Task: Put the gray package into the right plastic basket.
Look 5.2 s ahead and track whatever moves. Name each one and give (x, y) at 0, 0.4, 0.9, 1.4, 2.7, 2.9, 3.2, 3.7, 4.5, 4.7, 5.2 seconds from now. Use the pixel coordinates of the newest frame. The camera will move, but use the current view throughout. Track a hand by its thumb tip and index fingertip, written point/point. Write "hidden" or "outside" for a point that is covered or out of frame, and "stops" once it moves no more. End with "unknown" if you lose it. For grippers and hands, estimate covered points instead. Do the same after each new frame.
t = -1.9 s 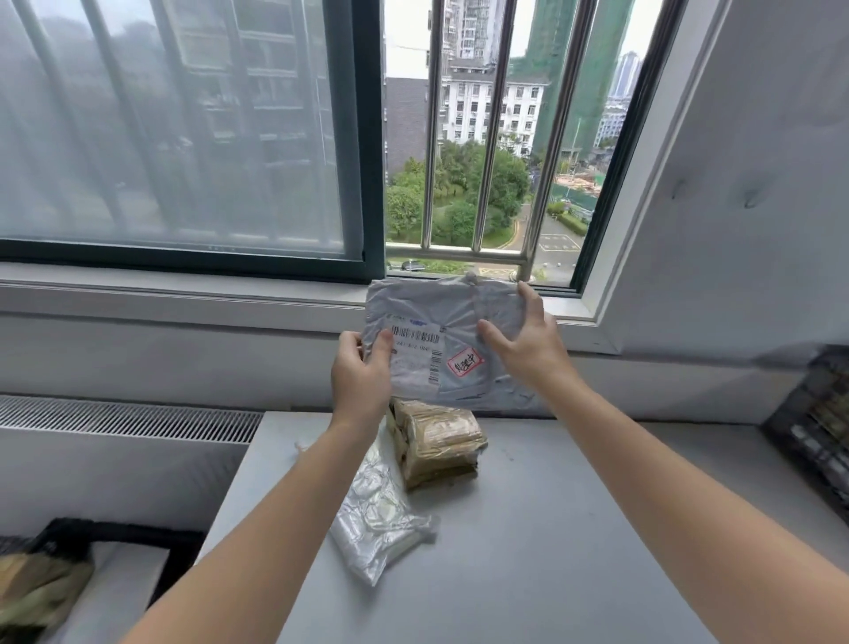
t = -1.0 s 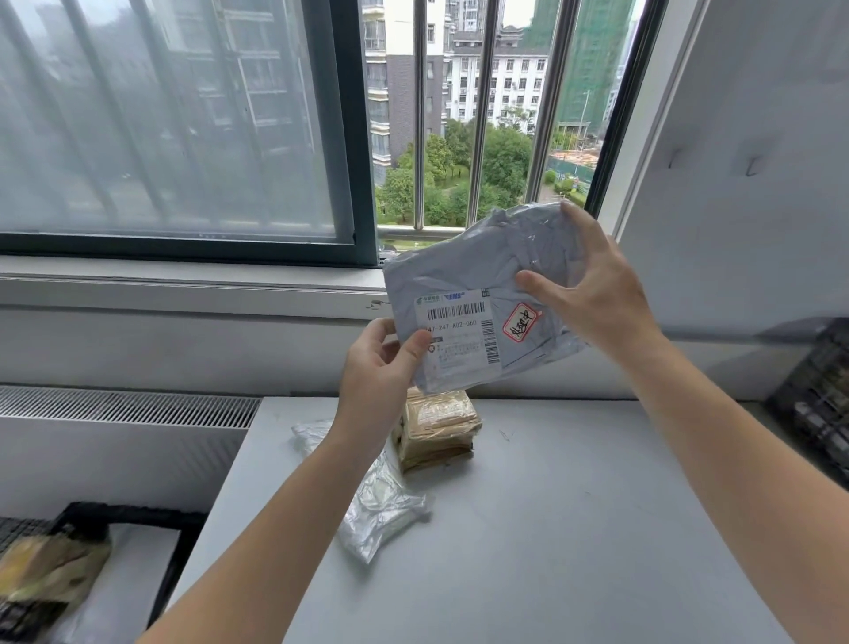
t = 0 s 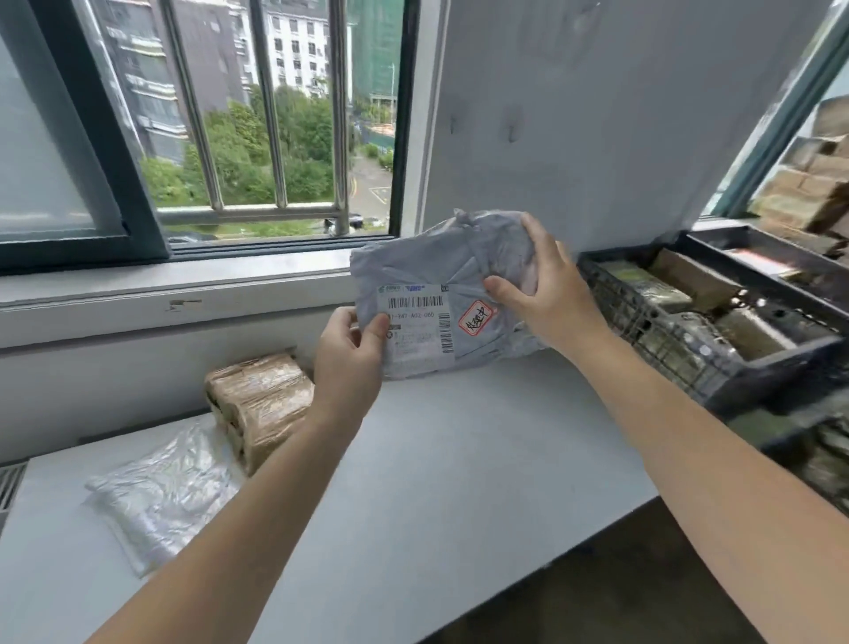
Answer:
gray plastic mailer package: (448, 295) (756, 290) outside outside (829, 333) (822, 335) (819, 337) (819, 341) (837, 322) (837, 322) hidden
left hand: (379, 315)/(381, 325) (639, 293)/(637, 316) (802, 266)/(795, 241) (831, 208)/(840, 192) (798, 322)/(780, 318) (817, 351)/(781, 332) (819, 350)/(788, 330) (822, 353)/(781, 336) (826, 300)/(792, 267) (808, 285)/(780, 244) (695, 330)/(657, 282)
right hand: (487, 276)/(523, 213) (747, 279)/(802, 222) outside outside (795, 324)/(773, 302) (813, 342)/(773, 308) (825, 351)/(778, 330) (822, 355)/(772, 332) (818, 307)/(789, 274) (803, 285)/(780, 250) (683, 320)/(660, 274)

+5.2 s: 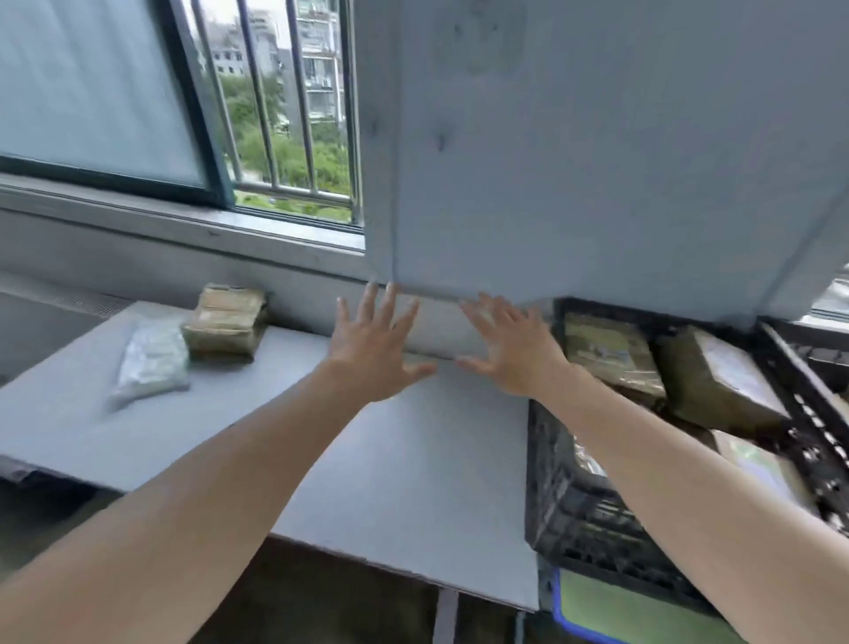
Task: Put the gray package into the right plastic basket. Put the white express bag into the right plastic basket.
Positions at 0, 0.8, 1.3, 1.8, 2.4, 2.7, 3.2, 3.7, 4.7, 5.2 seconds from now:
flat white labeled express envelope: hidden hidden hidden (98, 333) (98, 333) (110, 341) (65, 323) (85, 296) (90, 231) (74, 226)
left hand: (434, 360)/(414, 291) (169, 344)/(137, 312) (139, 383)/(124, 344) (113, 397)/(129, 374) (109, 361)/(111, 355) (118, 361)/(116, 356) (60, 335)/(68, 330) (66, 276)/(77, 286) (79, 239)/(66, 228) (66, 228)/(49, 208)
right hand: (457, 354)/(464, 296) (196, 327)/(205, 291) (142, 347)/(157, 319) (139, 380)/(162, 365) (128, 374)/(141, 356) (140, 378)/(161, 360) (116, 363)/(139, 340) (118, 284)/(127, 282) (127, 241)/(130, 236) (112, 221)/(111, 214)

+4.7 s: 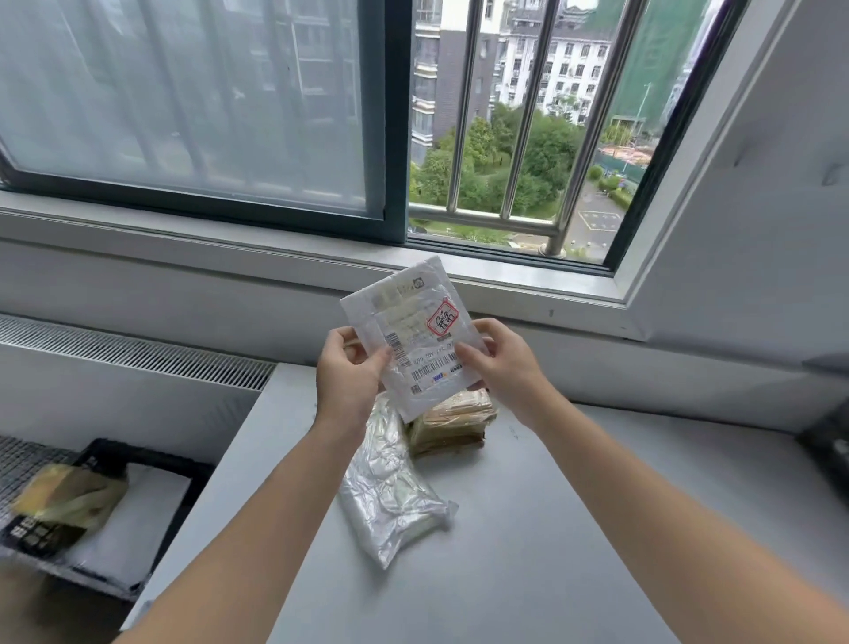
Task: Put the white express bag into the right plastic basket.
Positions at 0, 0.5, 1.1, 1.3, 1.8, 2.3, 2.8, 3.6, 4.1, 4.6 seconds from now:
flat white labeled express envelope: (415, 337) (409, 337) (416, 361) (400, 298) (427, 282) (434, 256) (465, 273) outside outside outside
left hand: (384, 345)/(369, 332) (380, 335)/(360, 309) (399, 324)/(397, 318) (365, 297)/(354, 299) (390, 283)/(382, 267) (396, 257)/(385, 237) (434, 275)/(426, 253) outside outside outside
right hand: (454, 345)/(457, 336) (450, 321)/(450, 312) (423, 308)/(420, 288) (452, 266)/(475, 242) (460, 233)/(474, 203) (481, 201)/(497, 169) (523, 238)/(541, 211) outside outside outside

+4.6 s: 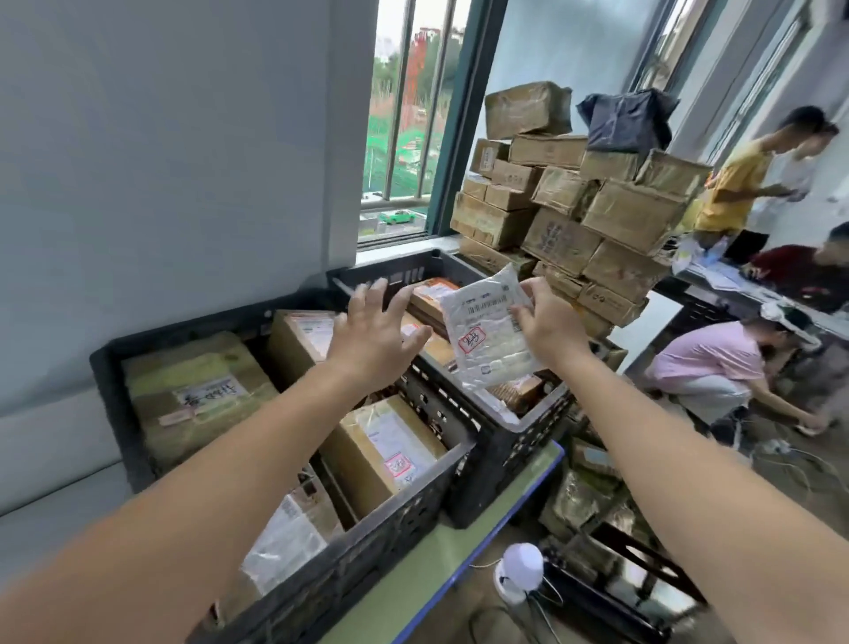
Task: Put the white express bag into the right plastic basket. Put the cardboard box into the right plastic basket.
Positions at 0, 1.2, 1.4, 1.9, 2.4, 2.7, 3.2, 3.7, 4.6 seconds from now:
flat white labeled express envelope: (491, 328) (488, 413) (499, 402) (499, 402) hidden hidden hidden hidden hidden
left hand: (426, 325)/(406, 282) (453, 336)/(426, 318) (454, 333)/(425, 313) (472, 331)/(438, 307) (352, 430)/(288, 379) outside unknown
right hand: (516, 301)/(520, 289) (486, 442)/(430, 417) (487, 425)/(436, 401) (483, 382)/(454, 334) (377, 435)/(348, 348) outside unknown

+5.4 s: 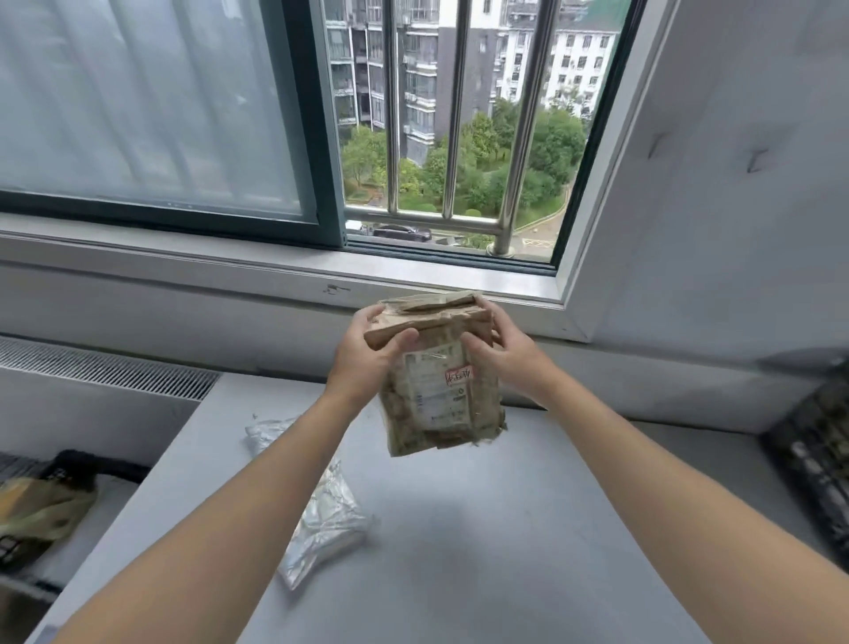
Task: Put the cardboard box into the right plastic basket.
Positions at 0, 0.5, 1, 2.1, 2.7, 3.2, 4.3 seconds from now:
taped brown cardboard box: (439, 374) (462, 353) (448, 358) (452, 314) (486, 303) (498, 279) (586, 361)
left hand: (416, 331)/(387, 307) (439, 330)/(407, 291) (422, 323)/(426, 325) (446, 331)/(394, 260) (488, 335)/(429, 238) (492, 319)/(432, 204) (605, 382)/(546, 286)
right hand: (458, 334)/(468, 297) (493, 274)/(497, 290) (506, 303)/(534, 294) (499, 310)/(514, 282) (512, 304)/(566, 234) (527, 284)/(604, 189) (631, 338)/(673, 272)

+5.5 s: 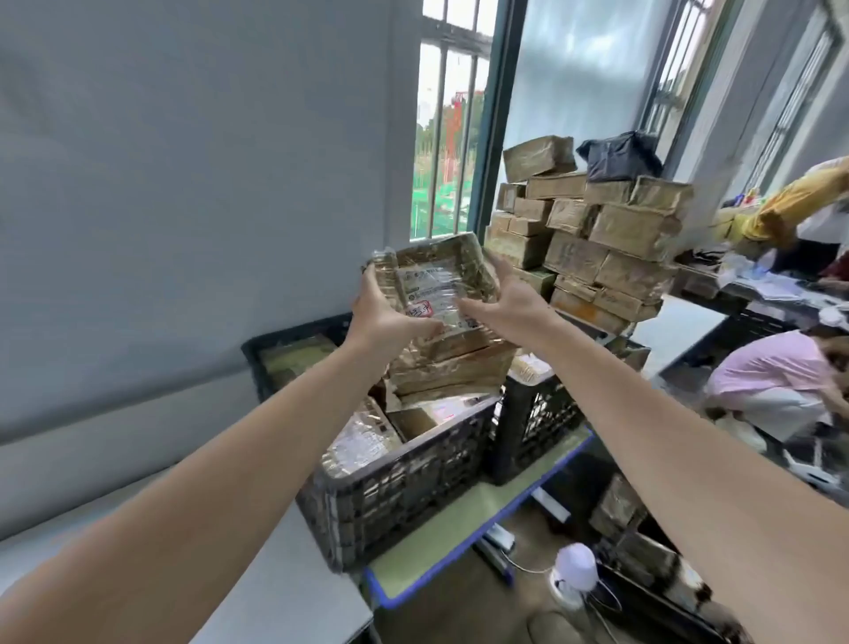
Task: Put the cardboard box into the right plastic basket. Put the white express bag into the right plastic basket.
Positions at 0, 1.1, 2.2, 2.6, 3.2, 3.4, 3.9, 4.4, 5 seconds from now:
taped brown cardboard box: (440, 319) (466, 301) (448, 319) (448, 319) (448, 319) hidden hidden hidden hidden
left hand: (451, 318)/(374, 260) (484, 300)/(438, 274) (469, 309)/(438, 287) (445, 301)/(406, 276) (249, 485)/(123, 455) outside outside unknown
right hand: (455, 301)/(480, 245) (467, 289)/(470, 270) (465, 294)/(452, 278) (449, 296)/(430, 271) (243, 479)/(188, 410) (68, 643)/outside outside outside outside

